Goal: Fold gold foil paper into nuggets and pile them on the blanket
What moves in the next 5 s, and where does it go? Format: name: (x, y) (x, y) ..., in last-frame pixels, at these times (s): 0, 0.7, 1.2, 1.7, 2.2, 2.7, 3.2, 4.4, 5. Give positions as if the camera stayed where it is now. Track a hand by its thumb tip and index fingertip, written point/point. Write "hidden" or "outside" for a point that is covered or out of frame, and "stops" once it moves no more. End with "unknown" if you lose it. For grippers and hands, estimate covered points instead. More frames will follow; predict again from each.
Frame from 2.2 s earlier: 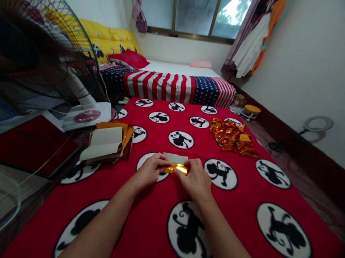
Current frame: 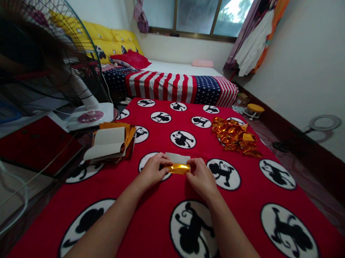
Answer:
gold foil paper sheet with white backing: (178, 164) (177, 164) (177, 164) (175, 166) (180, 157) (170, 161) (176, 166) (176, 170) (176, 167)
left hand: (169, 168)/(175, 165) (162, 168)/(176, 164) (163, 165)/(170, 163) (166, 168)/(167, 157) (166, 156)/(163, 146) (172, 160)/(170, 160) (175, 164)/(170, 148) (168, 187)/(176, 182) (176, 177)/(176, 177)
right hand: (191, 172)/(188, 164) (187, 171)/(189, 163) (193, 166)/(194, 158) unknown

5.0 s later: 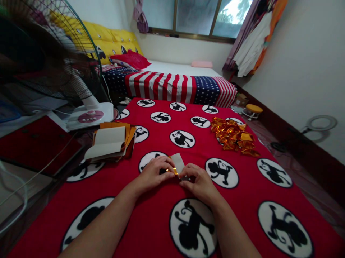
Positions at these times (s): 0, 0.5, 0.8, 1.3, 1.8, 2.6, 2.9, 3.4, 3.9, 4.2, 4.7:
left hand: (175, 175)/(175, 176) (176, 169)/(177, 170) (176, 167)/(176, 168) (176, 168)/(176, 170) (175, 179)/(175, 180) (173, 176)/(173, 180) (173, 175)/(173, 179) (173, 174)/(172, 178) stops
right hand: (182, 182)/(179, 179) (182, 173)/(181, 173) (183, 172)/(184, 172) (182, 172)/(184, 173) (183, 182)/(182, 184) (183, 179)/(183, 182) stops

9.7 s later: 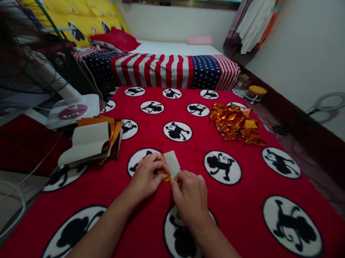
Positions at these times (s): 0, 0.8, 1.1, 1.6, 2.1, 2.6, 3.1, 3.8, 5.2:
gold foil paper sheet with white backing: (170, 166) (170, 166) (169, 168) (170, 166) (170, 167) (170, 167) (170, 167) (171, 171) (165, 175)
left hand: (164, 174)/(167, 176) (169, 176)/(169, 175) (169, 177)/(168, 175) (169, 177)/(169, 176) (170, 178)/(169, 175) (164, 173)/(169, 175) (169, 175)/(168, 176) (168, 175)/(163, 167) (160, 160)/(156, 152)
right hand: (175, 180)/(175, 185) (180, 183)/(179, 188) (183, 182)/(181, 184) (175, 181)/(181, 185) (180, 184)/(180, 185) (176, 183)/(181, 181) (178, 183)/(180, 182) (163, 155)/(163, 151) (172, 164)/(174, 164)

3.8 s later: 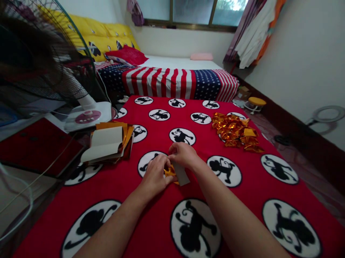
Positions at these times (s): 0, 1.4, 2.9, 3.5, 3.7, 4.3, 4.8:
gold foil paper sheet with white backing: (177, 173) (172, 175) (179, 186) (178, 185) (173, 177) (171, 177) (175, 178)
left hand: (174, 176)/(170, 168) (168, 161)/(164, 154) (176, 172)/(175, 177) (174, 170)/(173, 174) (167, 163)/(167, 167) (166, 164)/(170, 165) (178, 191)/(179, 174)
right hand: (170, 157)/(170, 154) (179, 164)/(180, 165) (175, 171)/(179, 172) (180, 168)/(177, 170) (186, 168)/(182, 168) (189, 178)/(179, 174) (186, 176)/(177, 173)

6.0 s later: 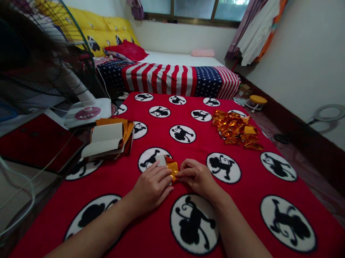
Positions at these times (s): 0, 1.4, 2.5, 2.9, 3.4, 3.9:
gold foil paper sheet with white backing: (169, 167) (174, 162) (175, 161) stops
left hand: (172, 187)/(176, 179) (168, 177)/(171, 176) (168, 171)/(167, 176) (168, 172)/(167, 176) (168, 172)/(170, 173) (171, 171)/(174, 171)
right hand: (179, 178)/(175, 177) (178, 174)/(177, 175) (178, 170)/(177, 172) stops

